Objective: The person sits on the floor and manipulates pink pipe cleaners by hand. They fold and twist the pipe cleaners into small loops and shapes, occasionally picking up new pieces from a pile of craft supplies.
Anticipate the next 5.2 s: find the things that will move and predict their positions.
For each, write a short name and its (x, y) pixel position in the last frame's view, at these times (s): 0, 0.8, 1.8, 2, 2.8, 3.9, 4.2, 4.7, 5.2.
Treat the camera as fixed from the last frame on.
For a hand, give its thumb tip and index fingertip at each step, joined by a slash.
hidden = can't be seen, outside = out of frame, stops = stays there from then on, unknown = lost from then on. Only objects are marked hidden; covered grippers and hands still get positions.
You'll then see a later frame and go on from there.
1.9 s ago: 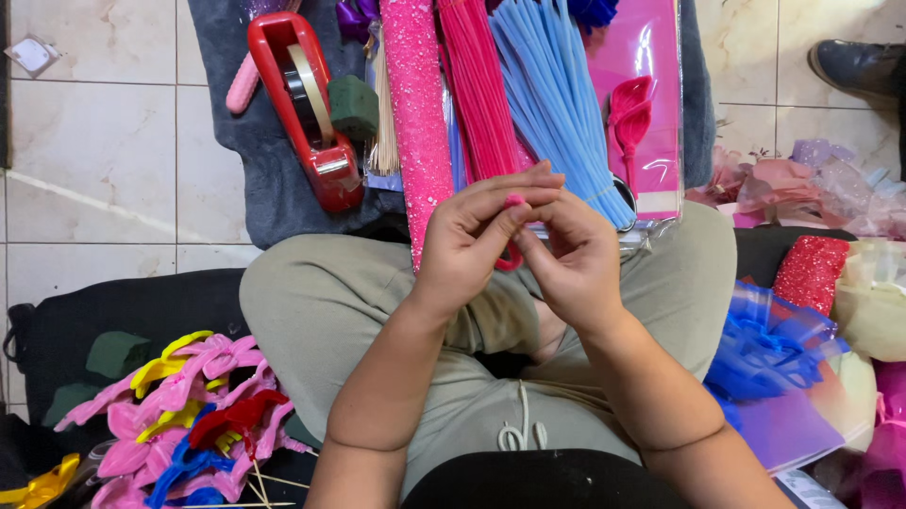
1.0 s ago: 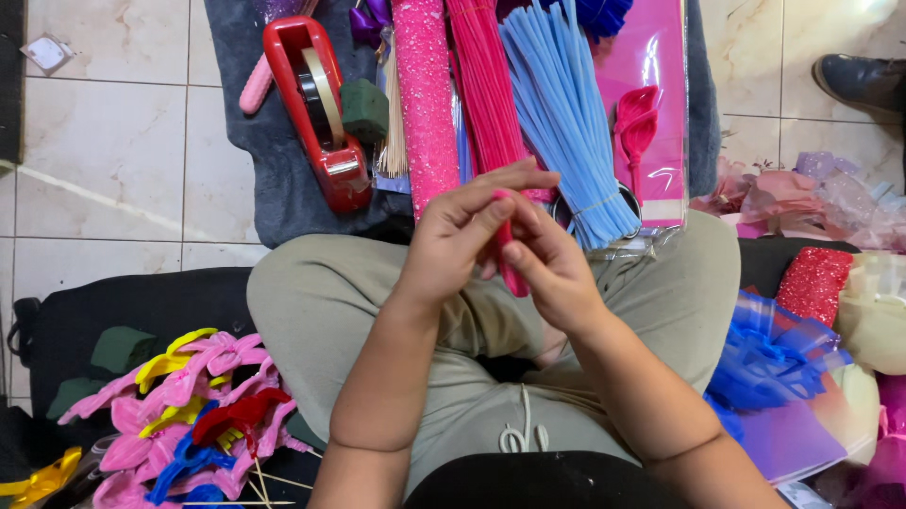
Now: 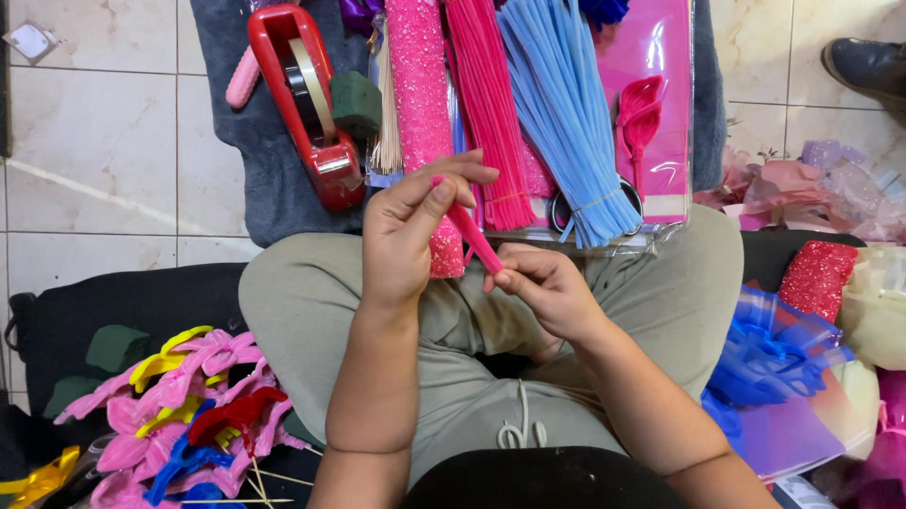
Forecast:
folded pink pipe cleaner petal: (469, 229) (451, 248) (484, 220) (491, 213) (443, 233) (384, 204) (372, 206) (365, 221) (376, 212)
single pink pipe cleaner: hidden hidden hidden hidden hidden (465, 169) (448, 154) (515, 198) (534, 228)
left hand: (450, 177)/(474, 208) (429, 162)/(464, 177) (472, 193)/(525, 201) (476, 199)/(528, 210) (422, 179)/(441, 221) (352, 151)/(378, 189) (336, 149)/(363, 191) (343, 154)/(345, 199) (346, 149)/(358, 195)
right hand: (488, 273)/(486, 288) (526, 302)/(469, 265) (482, 235)/(483, 241) (486, 226)/(488, 233) (465, 254)/(457, 250) (473, 249)/(485, 253) (548, 255)/(540, 256) (667, 271)/(661, 276) (682, 269)/(668, 272)

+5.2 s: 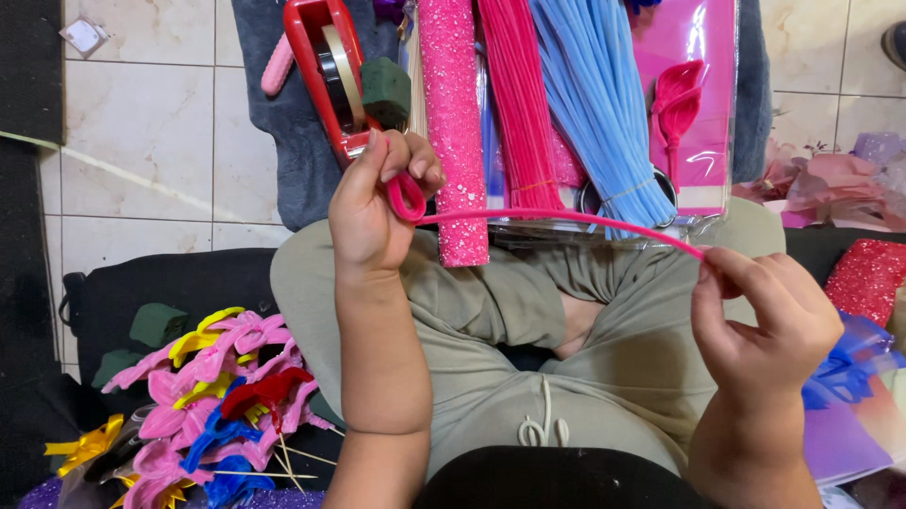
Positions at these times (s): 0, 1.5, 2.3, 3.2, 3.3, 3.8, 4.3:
folded pink pipe cleaner petal: (405, 197) (427, 193) (464, 214) (426, 191) (426, 191) (410, 187) (412, 207)
single pink pipe cleaner: (563, 215) (585, 234) (557, 216) (493, 227) (492, 227) (457, 242) (460, 258)
left hand: (377, 133)/(387, 179) (410, 137)/(426, 179) (460, 162)/(475, 203) (379, 134)/(411, 165) (381, 133)/(414, 166) (357, 134)/(393, 158) (364, 135)/(386, 177)
right hand: (719, 261)/(704, 264) (750, 272)/(744, 285) (648, 229)/(637, 234) (482, 254)/(475, 257) (480, 255)/(475, 257) (493, 278)/(486, 280) (503, 304)/(488, 302)

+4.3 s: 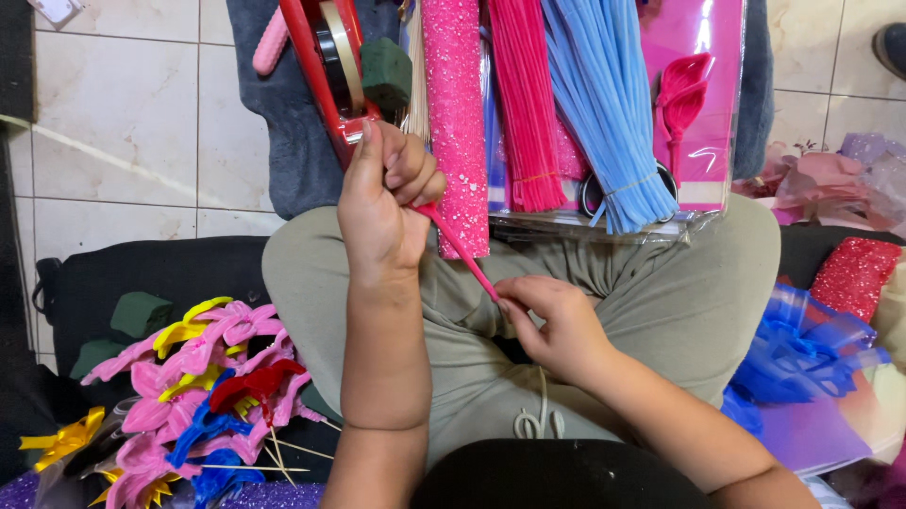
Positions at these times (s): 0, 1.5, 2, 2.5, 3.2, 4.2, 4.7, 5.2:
folded pink pipe cleaner petal: (413, 198) (618, 200) (597, 214) (577, 215) (597, 228) (603, 223) (601, 205) (599, 214)
single pink pipe cleaner: (462, 252) (725, 173) (722, 188) hidden hidden hidden hidden hidden
left hand: (365, 120)/(387, 166) (590, 204)/(603, 238) (591, 222)/(601, 230) (567, 222)/(562, 237) (594, 233)/(589, 224) (588, 235)/(586, 223) (594, 222)/(600, 201) (594, 219)/(597, 206)
right hand: (503, 298)/(487, 296) (604, 200)/(599, 195) (595, 214)/(606, 208) (582, 250)/(580, 226) (598, 223)/(588, 223) (608, 218)/(601, 228) (612, 209)/(611, 209) (609, 211)/(602, 209)

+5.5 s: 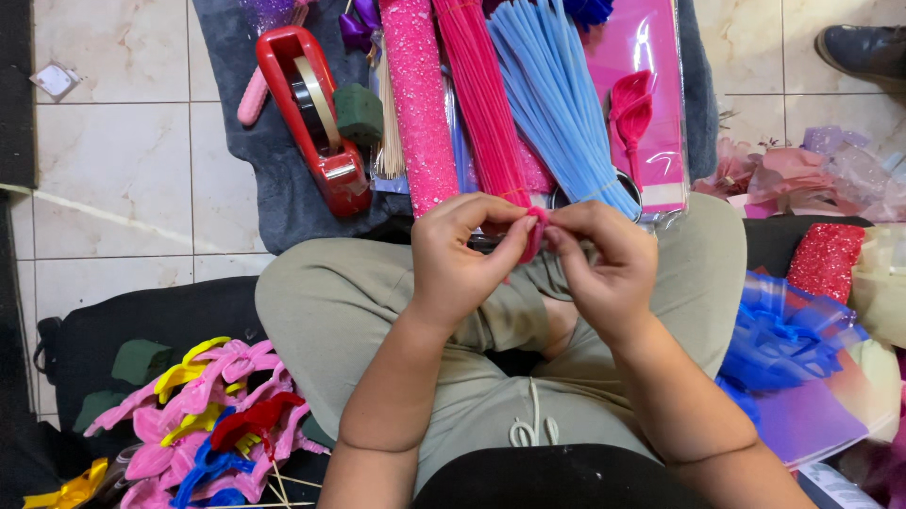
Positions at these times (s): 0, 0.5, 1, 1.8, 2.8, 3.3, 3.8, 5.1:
folded pink pipe cleaner petal: (534, 230) (535, 218) (530, 233) (531, 236) (535, 242) (537, 240) (531, 251) (529, 262)
left hand: (533, 220)/(527, 218) (523, 218)/(529, 198) (523, 233)/(539, 212) (536, 227)/(533, 204) (543, 236)/(542, 232) (553, 240)/(534, 241) (539, 223)/(523, 253) (544, 252)/(555, 203)
right hand: (551, 222)/(545, 221) (533, 225)/(544, 205) (541, 241)/(538, 231) (527, 241)/(531, 231) (543, 257)/(544, 248) (547, 253)/(548, 247) (524, 265)/(525, 253) (514, 283)/(518, 307)

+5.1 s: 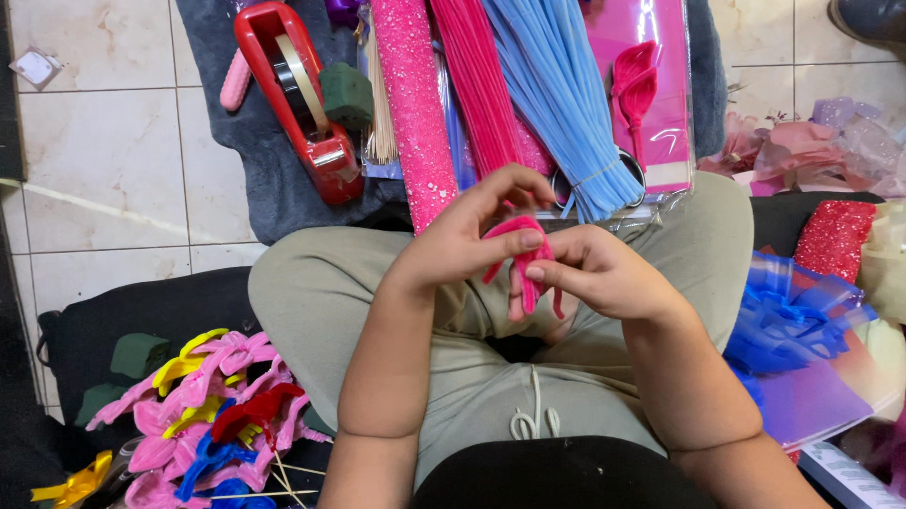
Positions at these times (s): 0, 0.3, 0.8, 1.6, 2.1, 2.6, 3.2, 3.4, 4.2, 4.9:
folded pink pipe cleaner petal: (527, 252) (514, 241) (516, 236) (514, 225) (489, 224) (478, 216) (477, 216) (480, 216) (481, 216) (472, 208)
left hand: (542, 241)/(554, 188) (533, 206)/(587, 190) (541, 206)/(591, 191) (545, 210)/(570, 197) (514, 204)/(500, 247) (506, 183)/(512, 229) (516, 188)/(508, 236) (523, 191)/(506, 239) (518, 196)/(504, 245) (502, 180)/(509, 205)
right hand: (511, 274)/(516, 298) (507, 248)/(508, 275) (510, 255)/(510, 273) (499, 274)/(511, 293) (505, 268)/(520, 201) (507, 257)/(523, 255) (504, 246)/(522, 206) (502, 247)/(526, 206) (543, 216)/(529, 219) (497, 231)/(507, 176)

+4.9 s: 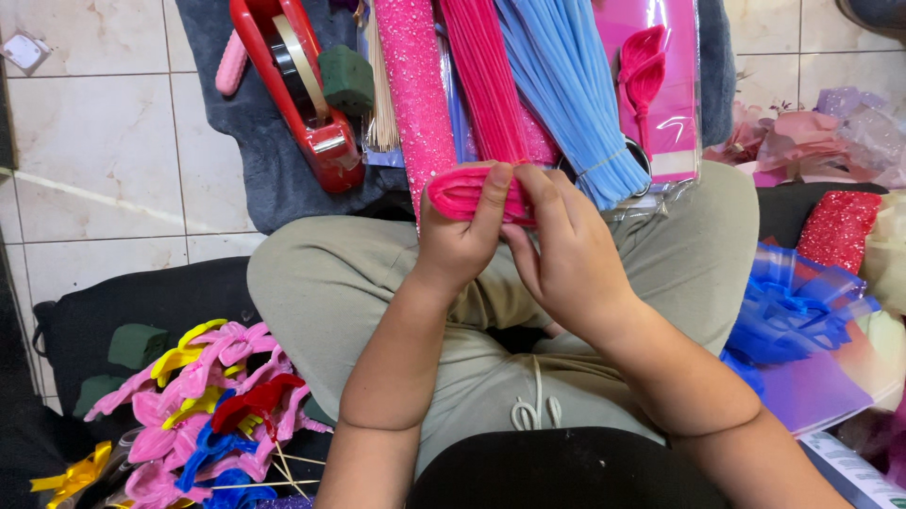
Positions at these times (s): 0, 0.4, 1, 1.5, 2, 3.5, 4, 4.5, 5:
folded pink pipe cleaner petal: (476, 195) (474, 194) (475, 201) (465, 187) (480, 204) (524, 226) (535, 200) (527, 205) (516, 209)
left hand: (506, 167)/(514, 192) (513, 167)/(513, 209) (521, 179)/(508, 211) (511, 177)/(507, 214) (520, 190)/(514, 220) (566, 205)/(544, 213) (560, 193)/(550, 200) (564, 185)/(544, 203) (551, 186)/(538, 211)
right hand: (502, 219)/(513, 162) (506, 219)/(513, 186) (511, 215)/(512, 188) (513, 208)/(511, 212) (529, 211)/(516, 207) (551, 229)/(535, 249) (571, 194)/(568, 196) (554, 201)/(547, 220) (569, 202)/(568, 193)

